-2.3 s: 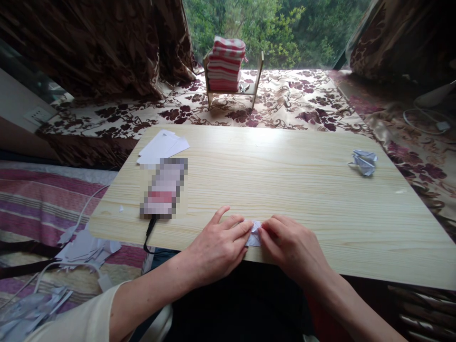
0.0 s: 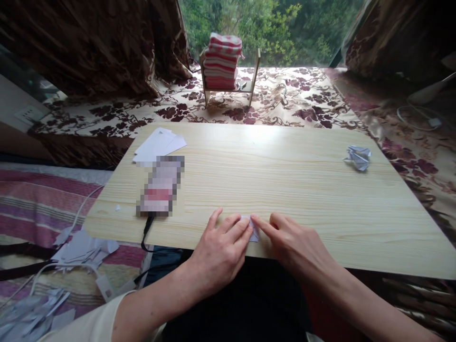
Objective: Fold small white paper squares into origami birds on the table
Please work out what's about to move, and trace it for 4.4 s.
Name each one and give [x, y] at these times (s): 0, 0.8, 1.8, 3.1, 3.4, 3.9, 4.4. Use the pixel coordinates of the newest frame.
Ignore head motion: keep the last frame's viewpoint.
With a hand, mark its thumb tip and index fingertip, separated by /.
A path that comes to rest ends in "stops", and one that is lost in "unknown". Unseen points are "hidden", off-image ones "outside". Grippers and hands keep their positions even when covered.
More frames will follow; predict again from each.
right hand: [278, 234]/[252, 219] [259, 227]/[258, 228] [257, 229]/[262, 237] [257, 224]/[259, 232] [258, 223]/[260, 227] [273, 238]/[252, 224] [266, 221]/[258, 215]

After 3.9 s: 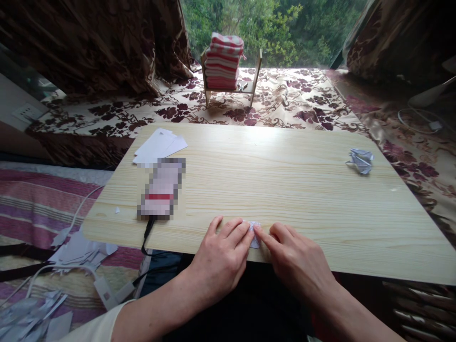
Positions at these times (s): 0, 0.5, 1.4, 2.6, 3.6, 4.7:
small folded white paper square: [254, 237] [254, 240] [252, 254] [261, 165] [263, 180] [261, 171]
left hand: [248, 253]/[258, 233] [249, 257]/[258, 239] [250, 245]/[249, 247] [263, 151]/[258, 167] [269, 168]/[266, 180] [267, 166]/[264, 178]
right hand: [277, 243]/[255, 228] [270, 225]/[261, 219] [260, 244]/[259, 245] [271, 151]/[271, 169] [263, 164]/[262, 174] [274, 151]/[268, 172]

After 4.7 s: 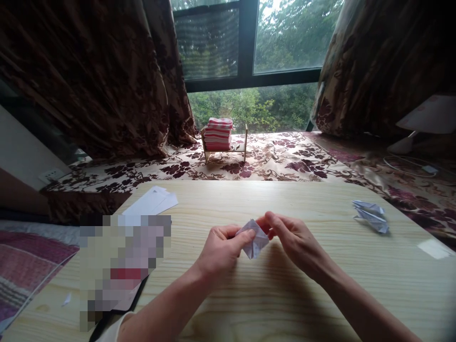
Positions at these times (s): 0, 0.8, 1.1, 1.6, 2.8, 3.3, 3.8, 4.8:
small folded white paper square: [253, 238] [244, 225] [242, 226] [243, 227] [250, 229] [249, 232] [252, 231] [257, 232]
left hand: [259, 232]/[257, 248] [254, 223]/[255, 228] [253, 222]/[252, 233] [253, 223]/[255, 231] [247, 219]/[252, 233] [255, 229]/[256, 243] [258, 236]/[259, 244] [260, 238]/[251, 255]
right hand: [263, 214]/[263, 238] [254, 222]/[256, 238] [251, 226]/[254, 247] [251, 230]/[254, 247] [255, 226]/[259, 243] [252, 226]/[252, 236] [256, 223]/[255, 234] [260, 220]/[263, 233]

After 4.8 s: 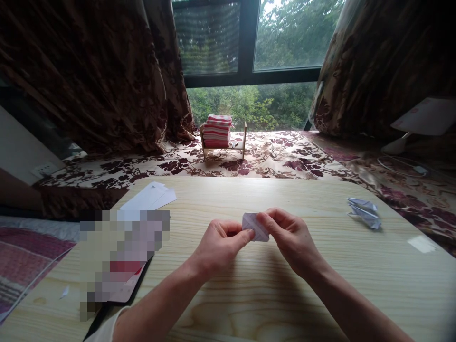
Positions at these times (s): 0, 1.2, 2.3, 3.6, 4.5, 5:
small folded white paper square: [256, 226] [246, 220] [241, 218] [238, 223] [235, 225] [235, 227]
left hand: [258, 231]/[249, 248] [238, 206]/[246, 230] [244, 212]/[248, 220] [248, 233]/[250, 237] [244, 234]/[242, 241] [243, 233]/[242, 240]
right hand: [259, 214]/[261, 227] [256, 223]/[250, 219] [262, 227]/[248, 219] [252, 230]/[251, 231] [252, 233]/[248, 238] [253, 234]/[247, 238]

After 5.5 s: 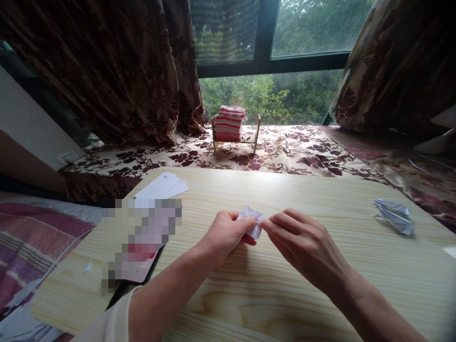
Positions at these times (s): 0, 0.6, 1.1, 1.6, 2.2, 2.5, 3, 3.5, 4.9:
left hand: [262, 221]/[261, 230] [258, 217]/[253, 233] [262, 218]/[260, 230] [264, 219]/[264, 227] [263, 221]/[261, 230] [264, 221]/[259, 233] [263, 218]/[262, 231] [263, 224]/[258, 239] [266, 225]/[251, 239]
right hand: [268, 231]/[262, 235] [267, 216]/[263, 224] [267, 217]/[266, 225] [265, 217]/[266, 230] [274, 222]/[264, 217] [274, 223]/[266, 219] [274, 224]/[266, 223] [270, 226]/[268, 230] [270, 228]/[265, 234]

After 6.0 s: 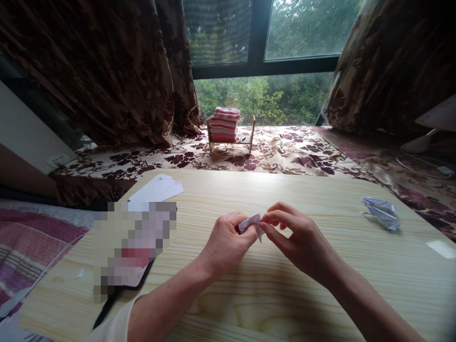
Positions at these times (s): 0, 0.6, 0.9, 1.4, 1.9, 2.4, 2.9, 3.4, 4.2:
small folded white paper square: [252, 224] [253, 223] [252, 223] [250, 224] [250, 223] [251, 225] [245, 217] [248, 218] [253, 214]
left hand: [258, 225]/[253, 241] [256, 225]/[253, 239] [257, 225]/[252, 238] [258, 225]/[254, 239] [257, 222]/[257, 232] [263, 223]/[259, 236] [256, 211]/[256, 218] [260, 217]/[258, 226] [262, 224]/[262, 226]
right hand: [264, 224]/[262, 229] [263, 220]/[263, 230] [263, 219]/[264, 230] [258, 223]/[259, 233] [267, 212]/[264, 228] [260, 219]/[261, 231] [263, 211]/[262, 231] [257, 219]/[258, 233] [265, 211]/[265, 226]

